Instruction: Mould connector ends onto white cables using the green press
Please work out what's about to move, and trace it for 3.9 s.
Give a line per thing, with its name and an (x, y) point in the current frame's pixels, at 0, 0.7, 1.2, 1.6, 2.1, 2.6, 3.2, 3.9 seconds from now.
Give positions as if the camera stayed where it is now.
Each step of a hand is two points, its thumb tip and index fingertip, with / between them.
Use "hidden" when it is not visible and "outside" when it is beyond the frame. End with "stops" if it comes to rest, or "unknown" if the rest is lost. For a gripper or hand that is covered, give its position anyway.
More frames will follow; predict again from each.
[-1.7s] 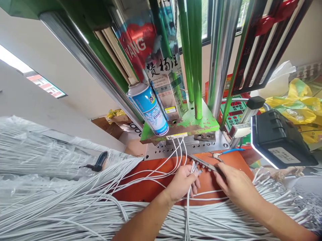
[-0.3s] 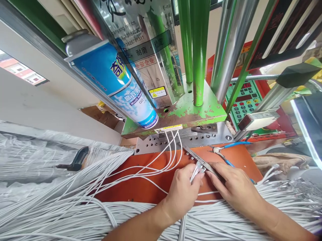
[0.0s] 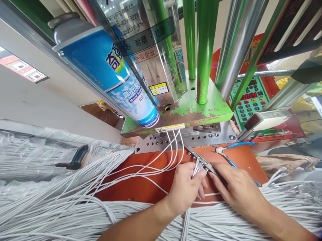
metal connector jig bar: (204, 162) (206, 163) (205, 166) (205, 165) (205, 170) (203, 164) (205, 171) (202, 168)
bunch of four white cables: (192, 181) (188, 186) (187, 188) (186, 188) (188, 191) (189, 186) (187, 187) (190, 186)
left hand: (207, 169)/(204, 180) (197, 166)/(195, 175) (202, 163)/(200, 172) (192, 161)/(191, 169) (195, 163)/(193, 172) (183, 158)/(184, 169) (189, 158)/(184, 170) (198, 180)/(195, 186)
right hand: (212, 175)/(213, 177) (212, 173)/(210, 170) (210, 177)/(208, 174) (213, 175)/(209, 170) (212, 181)/(208, 175) (215, 177)/(210, 170) (214, 184)/(209, 175) (211, 177)/(208, 174)

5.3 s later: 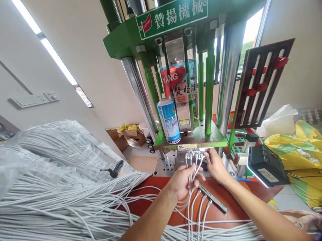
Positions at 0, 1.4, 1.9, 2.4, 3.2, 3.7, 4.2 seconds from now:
metal connector jig bar: (212, 199) (212, 199) (212, 199) (201, 188) (206, 186) hidden hidden
metal connector jig bar: (198, 153) (201, 179) stops
bunch of four white cables: (191, 175) (204, 224) (212, 236) hidden hidden hidden hidden
bunch of four white cables: (198, 213) (198, 213) (198, 213) (197, 215) (204, 213) (190, 176) (193, 175)
left hand: (197, 163)/(201, 171) (190, 214)/(201, 210) (202, 224)/(209, 218) (193, 202)/(194, 201) (219, 235)/(213, 219) (194, 165)/(194, 169) (185, 159)/(190, 151)

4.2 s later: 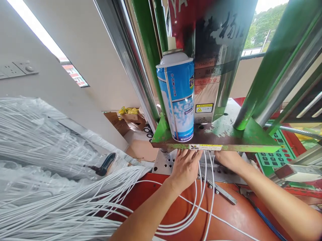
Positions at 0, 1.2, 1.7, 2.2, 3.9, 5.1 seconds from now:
bunch of four white cables: (202, 175) (191, 168) stops
bunch of four white cables: hidden hidden hidden hidden outside (200, 217)

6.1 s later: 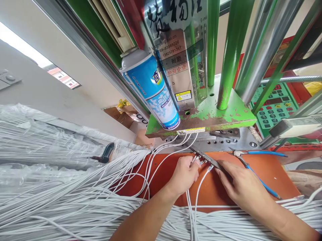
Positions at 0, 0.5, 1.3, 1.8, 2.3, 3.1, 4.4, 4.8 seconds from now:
left hand: (199, 159)/(199, 168) (202, 158)/(202, 167) (200, 157)/(197, 167) (193, 156)/(191, 164) (191, 153)/(189, 164) (200, 175)/(197, 178) (190, 149)/(178, 134) (189, 148)/(182, 136)
right hand: (217, 171)/(215, 170) (215, 172)/(213, 174) (217, 173)/(211, 168) (215, 173)/(211, 169) (214, 176)/(207, 170) (215, 171)/(214, 168) (215, 166)/(212, 166) (218, 168)/(214, 167)

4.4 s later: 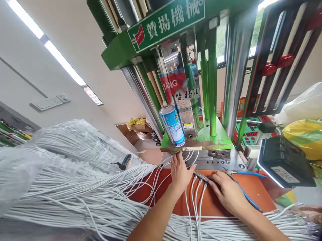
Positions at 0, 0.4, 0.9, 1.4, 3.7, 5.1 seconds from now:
bunch of four white cables: (187, 158) (188, 158) (190, 153) (188, 151) (145, 169) hidden
bunch of four white cables: (195, 199) (195, 199) (195, 199) (195, 199) (195, 199) (198, 166)
left hand: (191, 165)/(182, 152) (191, 164)/(185, 153) (198, 148)/(198, 154) (194, 144)/(195, 150) (153, 165)/(150, 156) (194, 153)/(195, 145)

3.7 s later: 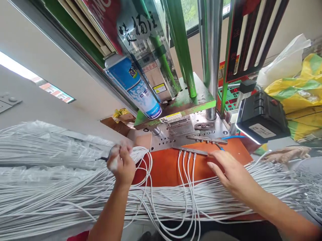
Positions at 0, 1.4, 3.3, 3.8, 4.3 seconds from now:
bunch of four white cables: (187, 173) (186, 142) (188, 148) stops
left hand: (135, 152)/(130, 144) (180, 131)/(180, 123) unknown
right hand: (210, 164)/(207, 160) (182, 116)/(181, 115) unknown

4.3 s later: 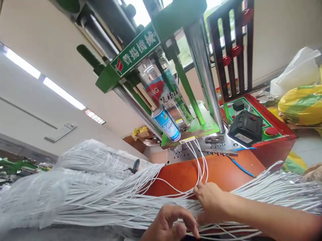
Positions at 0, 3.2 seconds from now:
metal connector jig bar: (220, 153) (212, 158)
left hand: (186, 227)/(198, 231) (211, 162)/(208, 168)
right hand: (198, 221)/(195, 193) (219, 165)/(217, 162)

